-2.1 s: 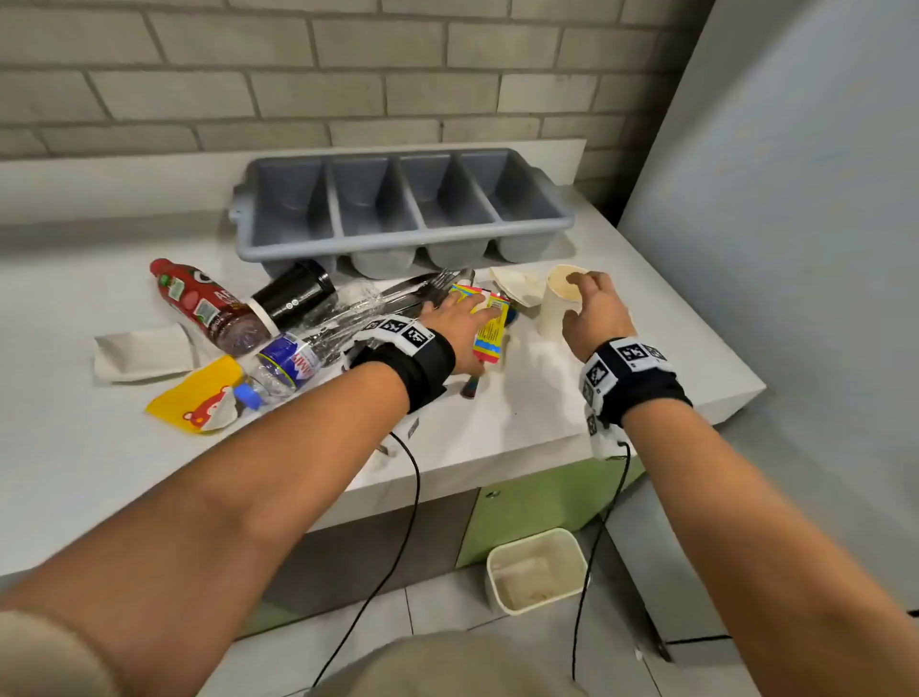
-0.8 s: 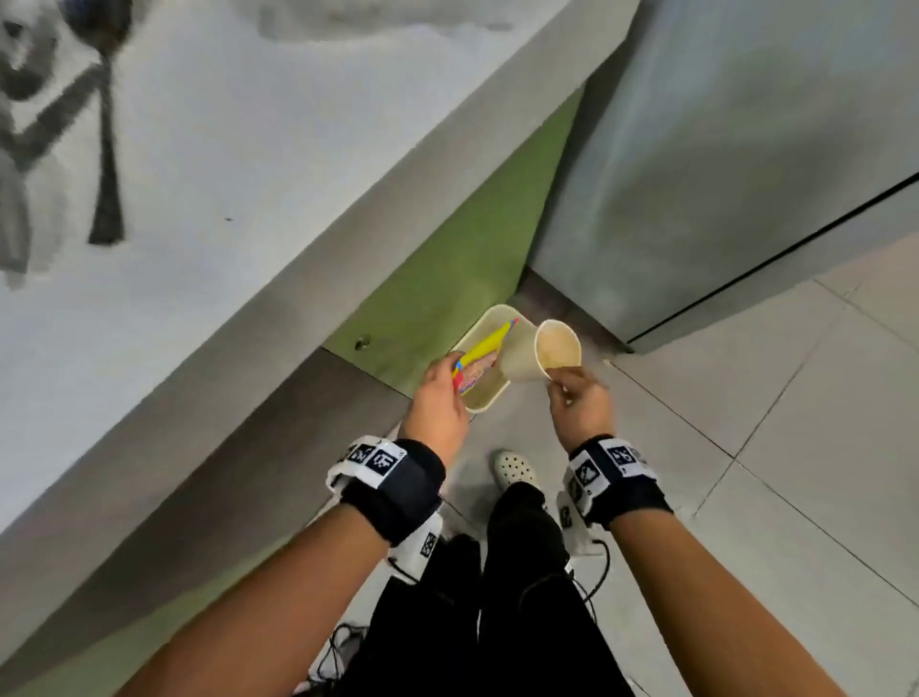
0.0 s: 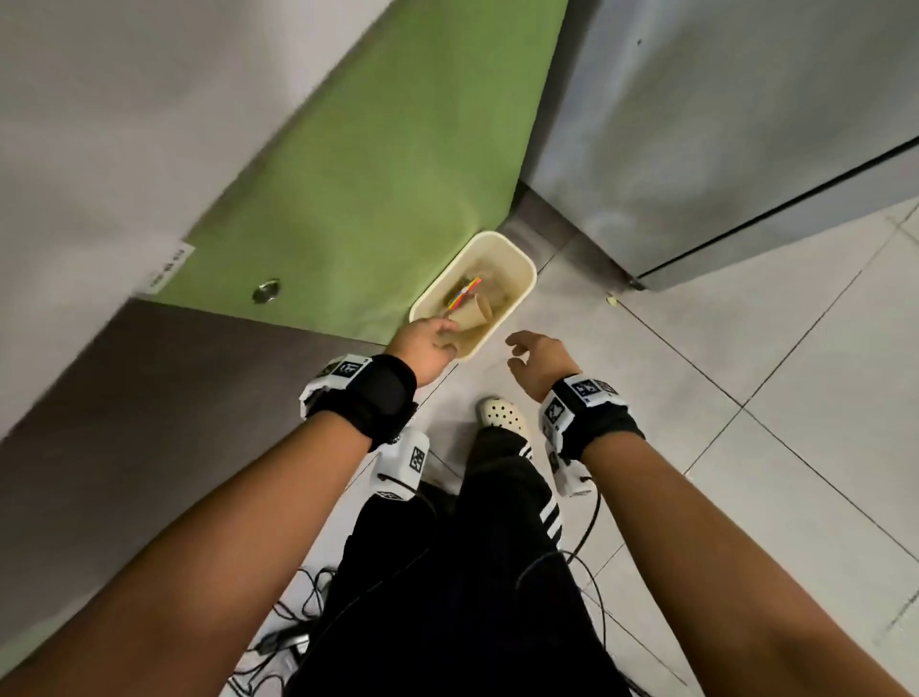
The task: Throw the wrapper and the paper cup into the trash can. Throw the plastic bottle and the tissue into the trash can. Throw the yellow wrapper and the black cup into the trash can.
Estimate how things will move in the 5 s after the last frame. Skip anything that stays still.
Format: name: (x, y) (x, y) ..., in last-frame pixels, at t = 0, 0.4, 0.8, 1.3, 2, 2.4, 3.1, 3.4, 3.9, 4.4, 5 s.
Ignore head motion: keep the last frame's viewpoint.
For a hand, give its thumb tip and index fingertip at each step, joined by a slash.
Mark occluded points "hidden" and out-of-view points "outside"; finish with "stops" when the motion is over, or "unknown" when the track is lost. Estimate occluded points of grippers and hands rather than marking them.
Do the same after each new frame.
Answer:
clear plastic bottle with blue label: hidden hidden hidden outside hidden hidden (452, 292) (455, 297) (466, 309) stops
flat cream tissue: outside outside outside outside hidden hidden (535, 283) (508, 293) (512, 283) hidden hidden
left hand: (454, 349)/(458, 329) (367, 348)/(376, 294) unknown
right hand: (514, 360)/(507, 342) (444, 304)/(398, 268) unknown

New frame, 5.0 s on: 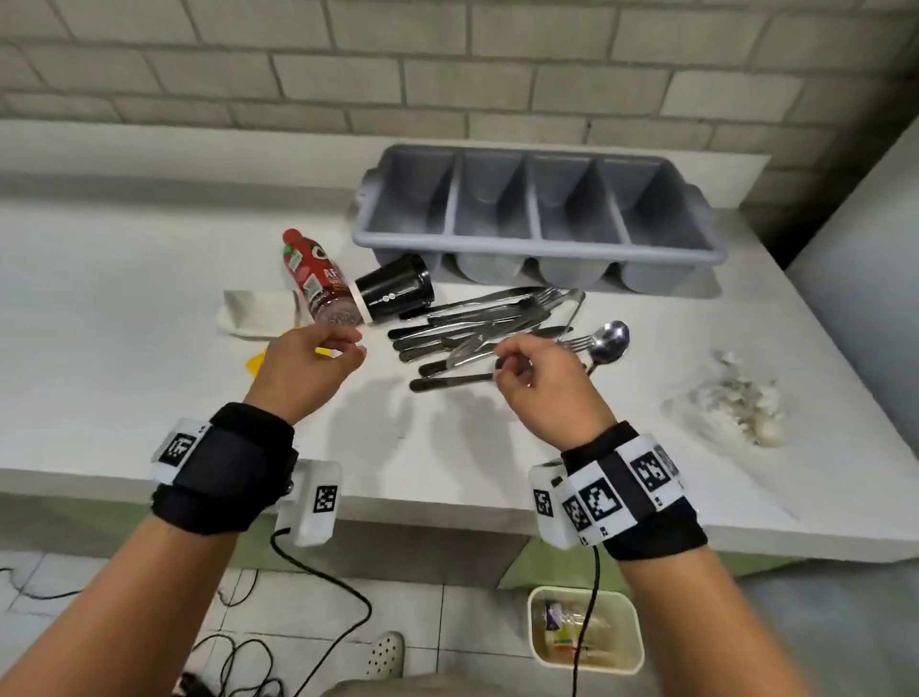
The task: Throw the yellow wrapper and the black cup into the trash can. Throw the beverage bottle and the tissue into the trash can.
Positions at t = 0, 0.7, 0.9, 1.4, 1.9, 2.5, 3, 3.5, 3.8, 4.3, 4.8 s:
yellow wrapper: (258, 362) (327, 367) (330, 367) (301, 317) (518, 366) (610, 616) (561, 611) (553, 613) stops
black cup: (392, 289) (393, 281) (396, 284) (408, 269) (711, 413) (710, 684) (607, 642) (586, 635) stops
left hand: (372, 350)/(378, 342) (297, 409)/(322, 345) (298, 414)/(318, 350) (257, 334)/(299, 295) (517, 404)/(534, 372) (627, 641)/(627, 642) (573, 622)/(568, 617) (597, 639)/(594, 625) (645, 640)/(645, 624) (599, 495)/(602, 474) (292, 324)/(289, 300)
right hand: (506, 372)/(496, 356) (364, 322)/(362, 267) (371, 315)/(368, 272) (384, 299)/(387, 234) (674, 437)/(765, 392) (729, 679)/(762, 686) (623, 635)/(639, 653) (636, 665)/(638, 662) (678, 662)/(677, 642) (678, 449)/(677, 436) (377, 311)/(384, 301)

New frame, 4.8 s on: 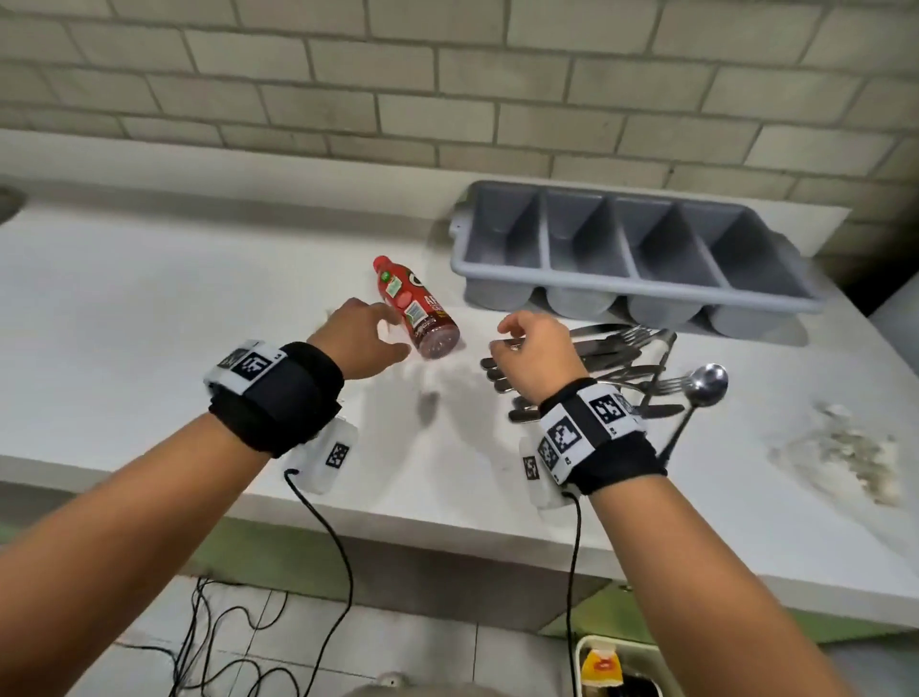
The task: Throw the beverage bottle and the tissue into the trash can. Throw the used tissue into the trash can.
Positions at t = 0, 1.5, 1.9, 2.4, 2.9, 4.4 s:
red beverage bottle: (415, 306) outside outside outside (620, 664) (620, 664)
folded white tissue: hidden (779, 515) outside (681, 687) (645, 668) hidden
left hand: (415, 349)/(407, 325) (748, 502)/(740, 489) (802, 692)/(801, 666) (672, 673)/(665, 665) (642, 692)/(637, 667) unknown
right hand: (501, 342)/(503, 332) (898, 623)/outside outside outside outside unknown

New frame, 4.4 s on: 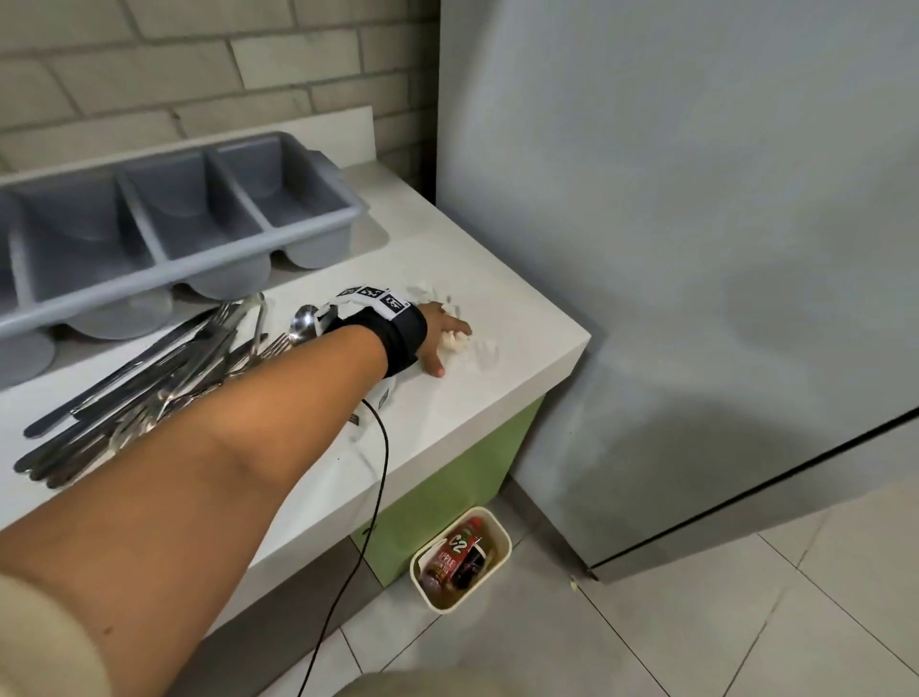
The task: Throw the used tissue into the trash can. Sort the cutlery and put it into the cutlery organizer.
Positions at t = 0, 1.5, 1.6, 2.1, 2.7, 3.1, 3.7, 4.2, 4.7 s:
metal tongs: (251, 333) (251, 333) (251, 333) (251, 333) (251, 333) (251, 333) (251, 333) (208, 363) (11, 266)
metal spoon: (303, 326) (303, 326) (303, 326) (303, 326) (303, 326) (303, 326) (302, 346) (296, 348) (256, 250)

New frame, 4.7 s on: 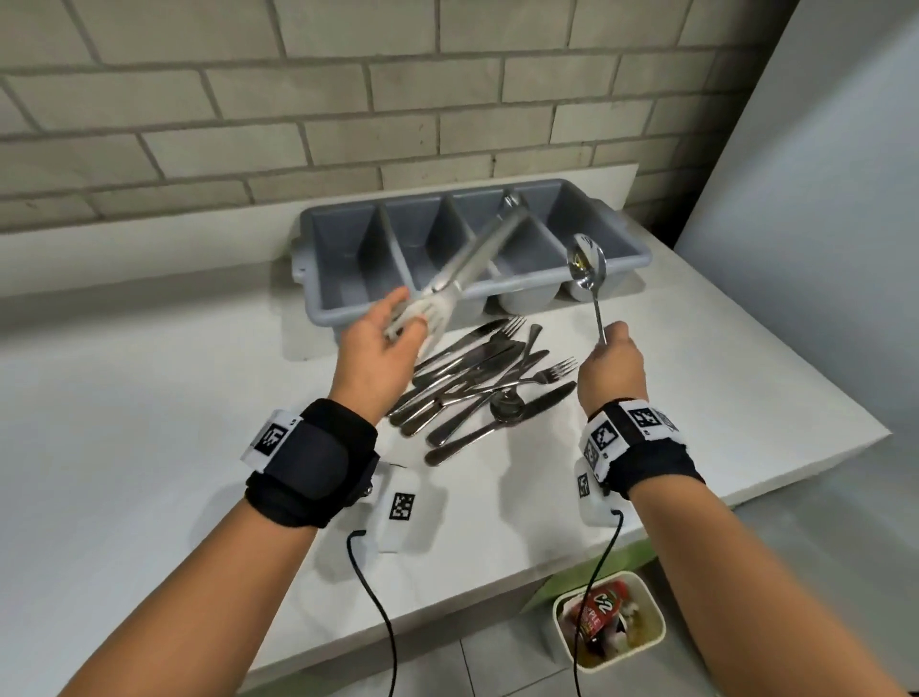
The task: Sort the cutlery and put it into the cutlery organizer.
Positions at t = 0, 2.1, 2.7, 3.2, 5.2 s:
metal tongs: (462, 267) (363, 273) stops
metal spoon: (592, 282) (425, 259) stops
metal fork: (524, 381) (524, 381) (495, 389) (491, 378) hidden

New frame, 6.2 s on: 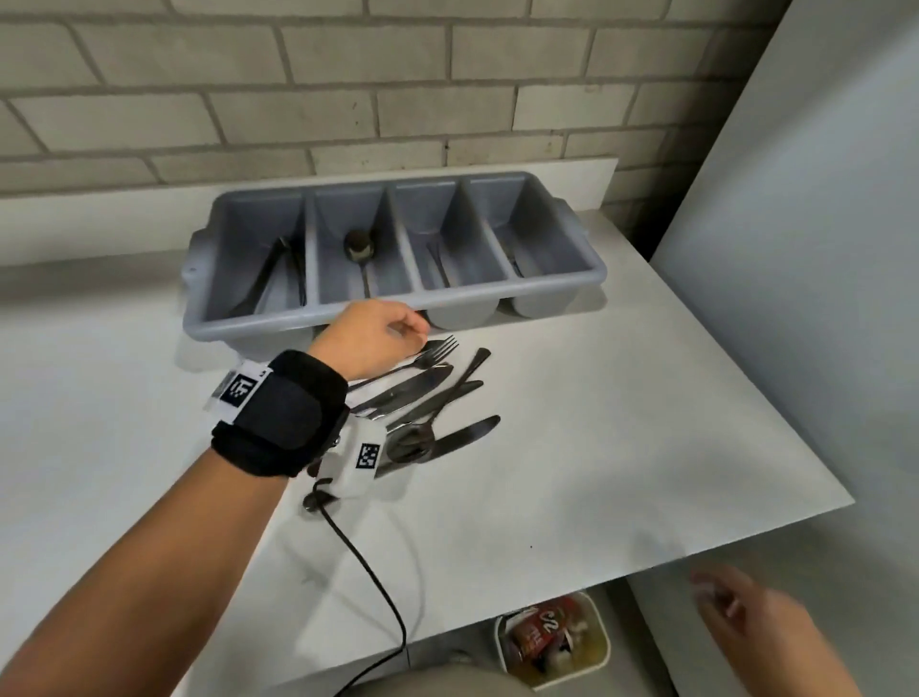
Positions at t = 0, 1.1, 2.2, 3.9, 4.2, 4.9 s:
metal table knife: (402, 392) (402, 395) (472, 199) (517, 266) (517, 266) hidden
metal spoon: (431, 418) (423, 428) (524, 267) hidden (365, 261) (365, 261)

